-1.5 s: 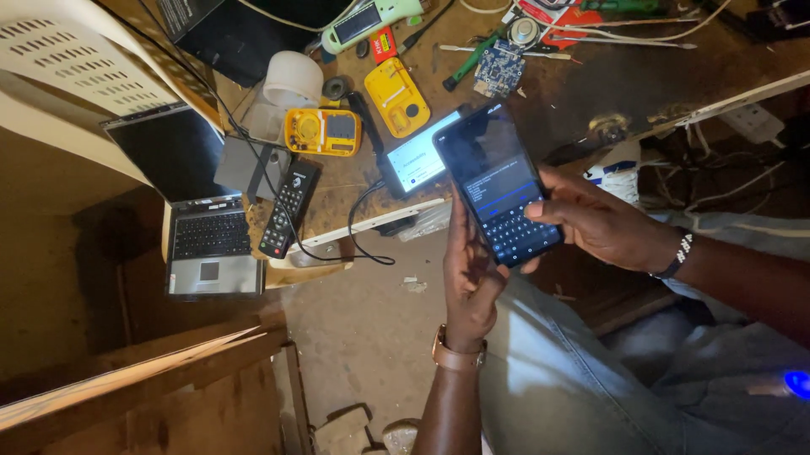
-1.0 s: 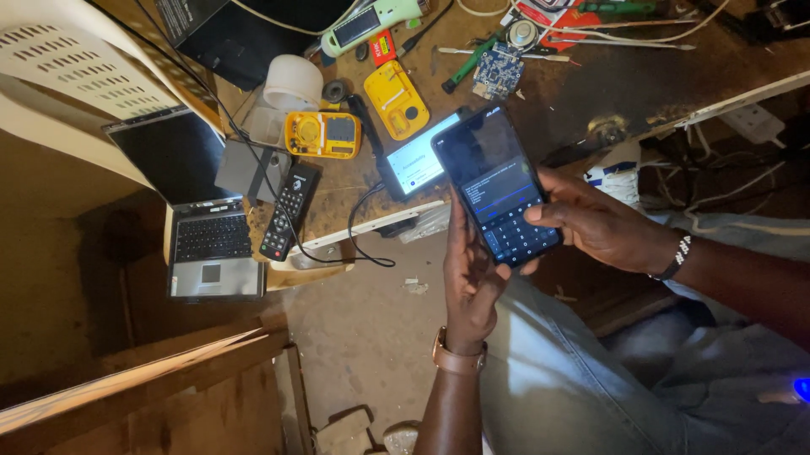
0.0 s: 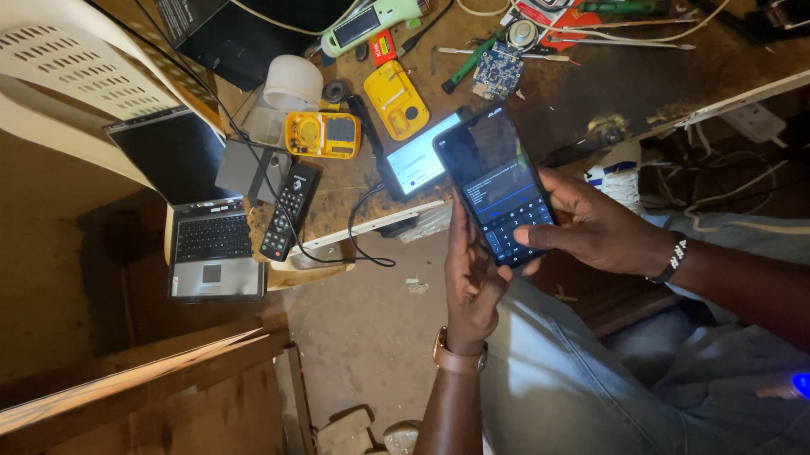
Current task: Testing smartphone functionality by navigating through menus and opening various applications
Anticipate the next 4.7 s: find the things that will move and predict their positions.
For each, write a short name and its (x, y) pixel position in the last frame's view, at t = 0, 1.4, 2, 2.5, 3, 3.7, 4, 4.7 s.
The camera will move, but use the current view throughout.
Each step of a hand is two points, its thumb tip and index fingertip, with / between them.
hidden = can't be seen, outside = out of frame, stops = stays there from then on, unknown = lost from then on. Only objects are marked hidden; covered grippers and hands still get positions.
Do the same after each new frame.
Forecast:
black smartphone: (496, 187) (501, 188) (499, 189) (501, 188) (490, 187) (493, 191) (492, 190) (478, 198)
left hand: (503, 266)/(453, 192) (513, 270)/(462, 191) (504, 265)/(455, 191) (509, 267)/(459, 190) (505, 266)/(452, 189) (495, 268)/(442, 188) (495, 265)/(447, 191) (453, 240)/(443, 196)
right hand: (519, 234)/(495, 189) (515, 227)/(504, 197) (524, 193)/(502, 194) (526, 191)/(498, 185) (529, 228)/(498, 181) (527, 254)/(491, 161) (528, 256)/(491, 193) (539, 201)/(520, 139)

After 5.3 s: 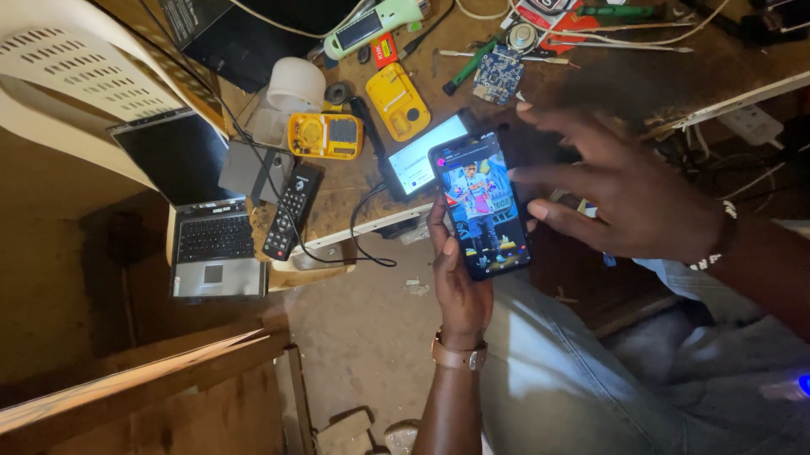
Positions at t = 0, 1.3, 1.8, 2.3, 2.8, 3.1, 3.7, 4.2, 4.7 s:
right hand: (539, 210)/(514, 178) (532, 226)/(493, 189) (535, 224)/(494, 191) (535, 222)/(494, 191) (533, 223)/(492, 189) (535, 223)/(495, 188) (533, 225)/(493, 189) (544, 241)/(510, 221) (548, 219)/(514, 180)

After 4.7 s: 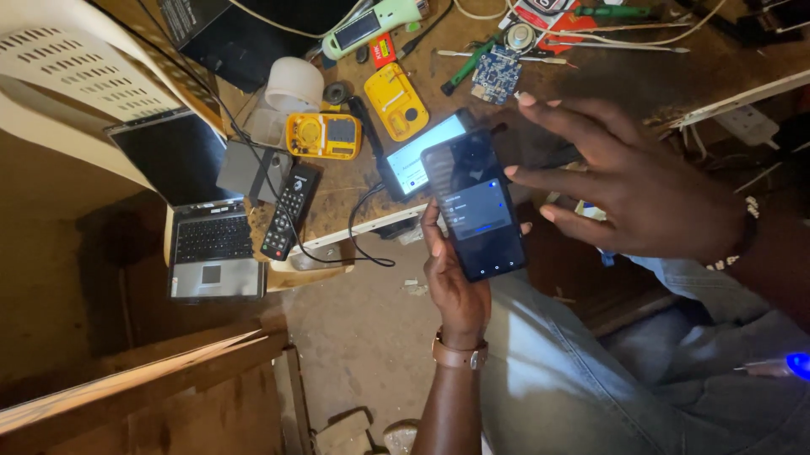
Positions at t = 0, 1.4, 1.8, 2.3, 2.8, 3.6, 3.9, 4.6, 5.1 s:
right hand: (546, 215)/(512, 176) (540, 268)/(512, 248) (539, 280)/(509, 259) (539, 276)/(502, 254) (537, 270)/(499, 241) (539, 201)/(516, 128) (539, 209)/(507, 150) (542, 193)/(533, 116) (527, 269)/(500, 152)

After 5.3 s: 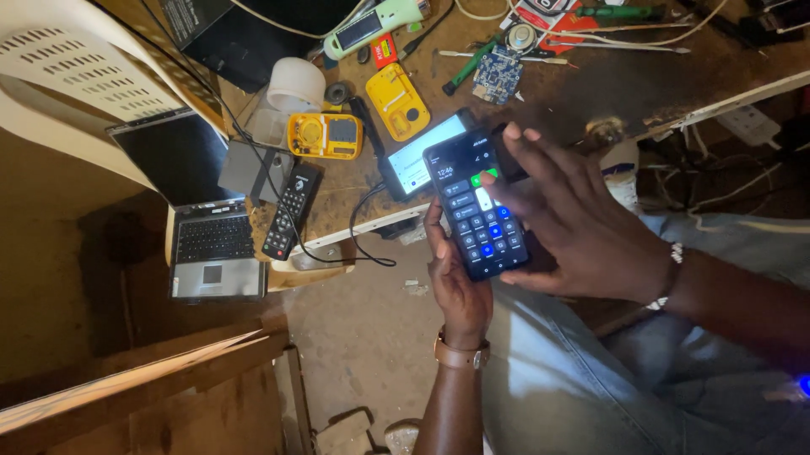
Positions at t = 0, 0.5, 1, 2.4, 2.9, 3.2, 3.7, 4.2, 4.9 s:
black smartphone: (476, 205) (479, 205) (478, 207) (483, 207) (484, 206) (482, 207) (479, 205) (497, 211) (499, 210)
left hand: (443, 245)/(440, 199) (445, 243)/(442, 200) (446, 245)/(442, 200) (449, 245)/(447, 198) (449, 244)/(447, 198) (448, 245)/(447, 200) (446, 244)/(443, 201) (459, 241)/(461, 200) (462, 240)/(465, 198)
right hand: (505, 282)/(487, 180) (500, 275)/(481, 181) (516, 261)/(486, 176) (529, 221)/(500, 186) (539, 260)/(503, 244) (542, 242)/(493, 209) (553, 235)/(497, 224) (561, 231)/(509, 217) (561, 233)/(510, 217)

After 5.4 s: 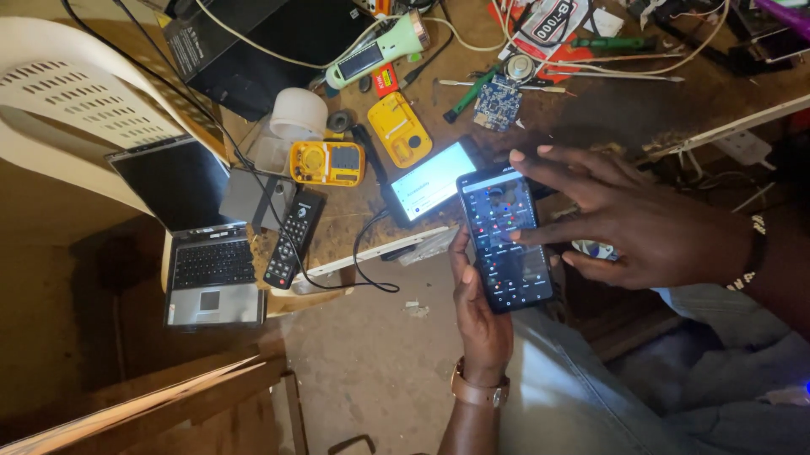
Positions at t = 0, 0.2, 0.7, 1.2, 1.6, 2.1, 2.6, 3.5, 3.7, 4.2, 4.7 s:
right hand: (567, 263)/(518, 247) (566, 266)/(519, 246) (563, 259)/(523, 246) (554, 266)/(506, 229) (549, 252)/(507, 209) (550, 265)/(504, 230) (547, 258)/(501, 214) (548, 255)/(507, 206) (549, 263)/(502, 234) stops

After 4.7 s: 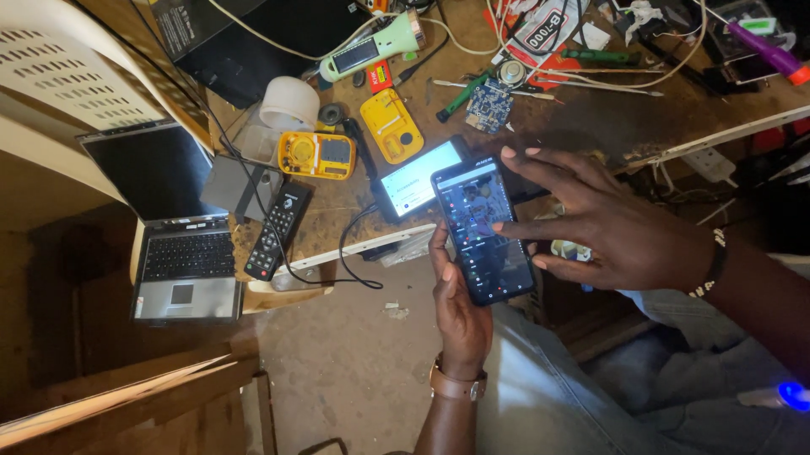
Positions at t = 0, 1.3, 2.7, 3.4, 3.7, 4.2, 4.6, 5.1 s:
black smartphone: (483, 231) (483, 229) (510, 240) (516, 239) (521, 237) (509, 237) stops
left hand: (449, 266)/(446, 219) (483, 262)/(453, 219) (487, 267)/(473, 220) (496, 274)/(478, 226) (501, 278)/(487, 227) (480, 268)/(478, 223) (491, 268)/(478, 221) (488, 269)/(478, 223)
right hand: (537, 263)/(492, 232) (491, 322)/(459, 279) (468, 387)/(461, 385) (557, 216)/(563, 163) (550, 221)/(523, 210) (542, 229)/(499, 235) (546, 229)/(501, 224) (542, 229)/(504, 218)

